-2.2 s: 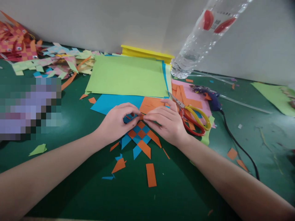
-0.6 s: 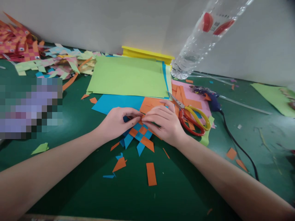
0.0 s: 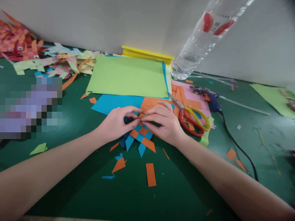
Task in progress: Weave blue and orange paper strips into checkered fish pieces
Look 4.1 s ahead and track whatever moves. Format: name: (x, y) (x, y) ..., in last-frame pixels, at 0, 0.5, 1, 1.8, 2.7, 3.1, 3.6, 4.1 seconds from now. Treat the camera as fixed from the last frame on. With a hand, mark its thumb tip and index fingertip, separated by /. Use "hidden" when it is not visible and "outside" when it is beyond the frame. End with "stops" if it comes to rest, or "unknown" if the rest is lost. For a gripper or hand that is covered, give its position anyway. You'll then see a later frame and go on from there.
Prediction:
right hand: (144, 121)/(142, 123) (144, 121)/(142, 123) (144, 122)/(141, 123) (144, 121)/(141, 121) (145, 120)/(143, 117) stops

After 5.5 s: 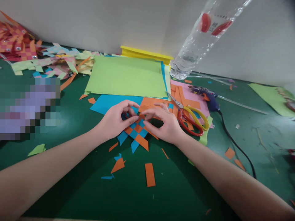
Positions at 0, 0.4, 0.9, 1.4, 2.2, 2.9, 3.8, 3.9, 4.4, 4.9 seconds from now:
blue and orange woven paper fish: (136, 130) (137, 128) (146, 114) (145, 113) (153, 116) (135, 104) (137, 106) (135, 100) (131, 101) (130, 100)
left hand: (139, 117)/(139, 109) (139, 114)/(137, 107) (138, 113)/(135, 100) (136, 110)/(133, 103) (139, 117)/(143, 112) (123, 102)/(123, 94) (132, 111)/(139, 104) (136, 118)/(144, 109) (136, 119)/(138, 112) (136, 119)/(138, 113)
right hand: (146, 122)/(142, 116) (146, 121)/(143, 114) (153, 110)/(154, 102) (169, 101)/(168, 95) (170, 102)/(168, 96) (152, 114)/(149, 106) (150, 118)/(143, 112) (149, 120)/(141, 114) (151, 115)/(146, 113) (151, 115)/(145, 115)

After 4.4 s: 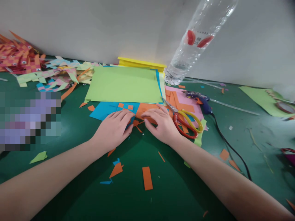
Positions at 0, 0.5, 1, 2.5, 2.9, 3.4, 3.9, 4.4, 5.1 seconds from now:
large orange paper sheet: (147, 107) (147, 107) (147, 107) (147, 107) (147, 107) (147, 107) (146, 108) (151, 112) (153, 111)
left hand: (132, 124)/(135, 118) (133, 125)/(135, 118) (133, 125)/(134, 121) (135, 125)/(139, 113) (137, 128)/(142, 114) (138, 132)/(143, 116) (138, 132)/(141, 119) (140, 135)/(144, 115) (139, 131)/(143, 112)
right hand: (146, 120)/(142, 118) (146, 120)/(141, 120) (142, 123)/(140, 124) (148, 117)/(146, 118) (148, 115)/(147, 119) (147, 117)/(145, 120) (146, 118)/(144, 121) (163, 105)/(158, 111) (171, 100)/(165, 105)

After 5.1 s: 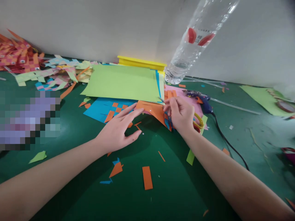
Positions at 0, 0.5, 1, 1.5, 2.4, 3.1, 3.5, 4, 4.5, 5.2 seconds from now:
large orange paper sheet: (153, 110) (147, 108) (150, 105) (152, 99) (157, 90) (147, 81) (134, 93) (117, 85) (105, 65) (125, 69)
left hand: (139, 130)/(143, 111) (136, 124)/(141, 111) (136, 124)/(141, 120) (136, 125)/(140, 124) (133, 119)/(136, 109) (127, 114)/(129, 99) (131, 118)/(135, 119) (130, 115)/(134, 125) (129, 112)/(129, 120) (140, 123)/(142, 123)
right hand: (171, 99)/(165, 105) (150, 118)/(153, 116) (159, 112)/(166, 120) (162, 101)/(170, 109) (175, 92)/(175, 90) (166, 98)/(167, 96) (164, 104)/(160, 101) (146, 130)/(138, 113) (145, 130)/(139, 113) (147, 125)/(147, 102)

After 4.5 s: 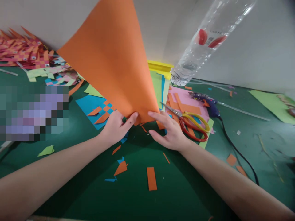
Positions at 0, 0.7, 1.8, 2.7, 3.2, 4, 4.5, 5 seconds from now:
large orange paper sheet: (116, 64) (135, 69) (124, 81) (151, 79) (178, 74) (191, 78) (182, 76) (187, 78)
left hand: (136, 113)/(136, 120) (146, 124)/(148, 124) (144, 122)/(148, 124) (137, 113)/(139, 104) (144, 121)/(143, 123) (145, 124)/(140, 130) (146, 124)/(139, 131) (144, 122)/(139, 129)
right hand: (151, 131)/(148, 113) (154, 126)/(154, 103) (149, 129)/(148, 108) (151, 120)/(152, 112) (152, 119)/(152, 110) (151, 120)/(150, 112) (151, 121)/(150, 111) (150, 123)/(150, 111)

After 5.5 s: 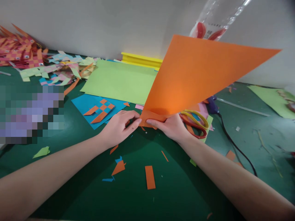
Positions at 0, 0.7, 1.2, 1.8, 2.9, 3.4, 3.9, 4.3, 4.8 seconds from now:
large orange paper sheet: (194, 74) (205, 78) (166, 84) (167, 84) (204, 79) (195, 73) (184, 73) stops
left hand: (141, 119)/(139, 124) (141, 119)/(138, 125) (140, 118)/(138, 124) (140, 119)/(137, 125) (140, 118)/(138, 124) (143, 124)/(145, 107) stops
right hand: (147, 121)/(146, 111) (147, 119)/(147, 113) (154, 112)/(149, 109) (159, 106)/(150, 104) (148, 116)/(148, 110) (149, 116)/(148, 108) (148, 119)/(148, 110) stops

